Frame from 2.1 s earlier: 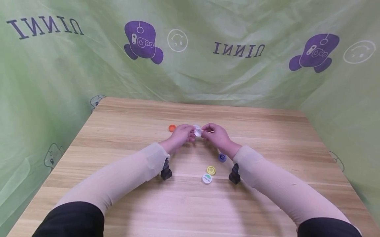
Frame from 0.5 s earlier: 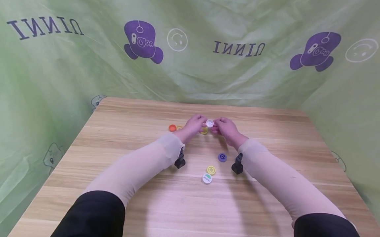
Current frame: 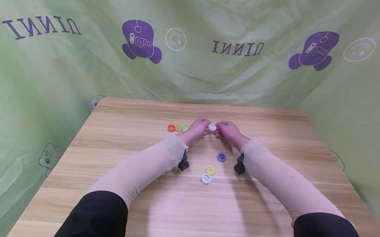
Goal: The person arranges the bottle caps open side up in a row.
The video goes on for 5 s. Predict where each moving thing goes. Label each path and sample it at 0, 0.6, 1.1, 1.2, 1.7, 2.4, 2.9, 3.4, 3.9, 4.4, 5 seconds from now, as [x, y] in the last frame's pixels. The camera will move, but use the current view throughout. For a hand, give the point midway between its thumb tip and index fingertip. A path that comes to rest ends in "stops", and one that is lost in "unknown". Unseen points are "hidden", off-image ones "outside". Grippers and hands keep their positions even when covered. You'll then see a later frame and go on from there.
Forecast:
blue bottle cap: [221, 157] [221, 157] [221, 157] [221, 157] [221, 157] [221, 157] [219, 156] [218, 149] [216, 140] [216, 131] [219, 124]
wooden toothpick: hidden hidden hidden hidden [207, 135] hidden hidden hidden hidden hidden [213, 126]
left hand: [211, 122] [208, 119] [202, 118] [202, 119] [211, 139] [217, 155] [220, 158] [216, 149] [215, 139] [214, 128] [216, 120]
right hand: [216, 126] [215, 129] [214, 129] [214, 129] [217, 137] [225, 156] [222, 159] [219, 151] [219, 141] [219, 130] [224, 122]

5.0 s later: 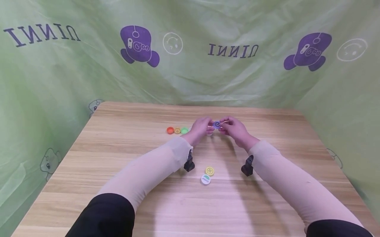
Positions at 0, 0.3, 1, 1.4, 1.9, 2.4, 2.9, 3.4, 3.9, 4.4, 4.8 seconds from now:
blue bottle cap: [217, 124] [218, 126] [218, 130] [219, 132] [215, 132] stops
yellow bottle cap: [210, 171] [210, 171] [210, 171] [210, 171] [210, 171] [210, 171] [210, 171] [208, 170] [208, 167] [209, 153] [208, 148]
wooden toothpick: [211, 127] [212, 127] hidden hidden hidden [203, 137] hidden hidden hidden hidden hidden
left hand: [213, 121] [215, 119] [218, 121] [221, 124] [211, 120] [208, 142] [207, 160] [206, 165] [207, 162] [208, 154] [207, 147]
right hand: [221, 123] [223, 123] [223, 127] [222, 129] [218, 130] [219, 137] [212, 161] [212, 175] [210, 170] [211, 155] [211, 148]

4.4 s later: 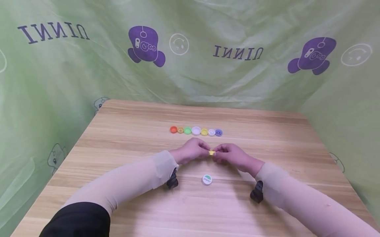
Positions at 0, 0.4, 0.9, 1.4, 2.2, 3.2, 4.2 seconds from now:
yellow bottle cap: [212, 153] [211, 148] [209, 141] [214, 136] [224, 131] [230, 133] [226, 133]
wooden toothpick: hidden hidden [216, 143] [223, 138] [232, 134] hidden hidden
left hand: [211, 154] [210, 147] [207, 139] [212, 132] [223, 124] [231, 128] [218, 125]
right hand: [214, 155] [214, 148] [215, 139] [222, 131] [231, 127] [234, 130] [230, 129]

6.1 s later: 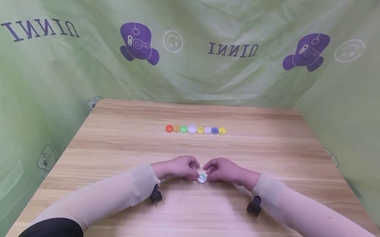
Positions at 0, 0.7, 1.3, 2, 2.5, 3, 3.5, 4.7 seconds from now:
white bottle cap with green logo: [202, 178] [201, 173] [201, 165] [202, 155] [202, 151] [204, 141] [208, 133] [217, 130]
left hand: [199, 175] [199, 176] [199, 167] [201, 156] [200, 151] [202, 140] [205, 131] [216, 123]
right hand: [206, 177] [204, 178] [204, 167] [205, 158] [205, 154] [207, 143] [212, 134] [224, 125]

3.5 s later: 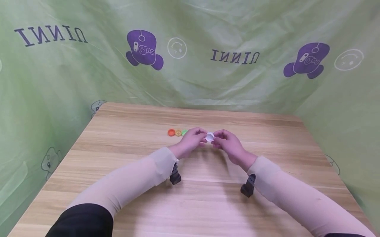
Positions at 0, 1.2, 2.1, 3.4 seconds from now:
white bottle cap with green logo: [210, 137] [218, 134] [227, 131] [233, 135]
wooden toothpick: hidden [227, 137] [234, 131] hidden
left hand: [207, 135] [218, 127] [228, 126] [235, 128]
right hand: [214, 138] [226, 130] [233, 128] [237, 133]

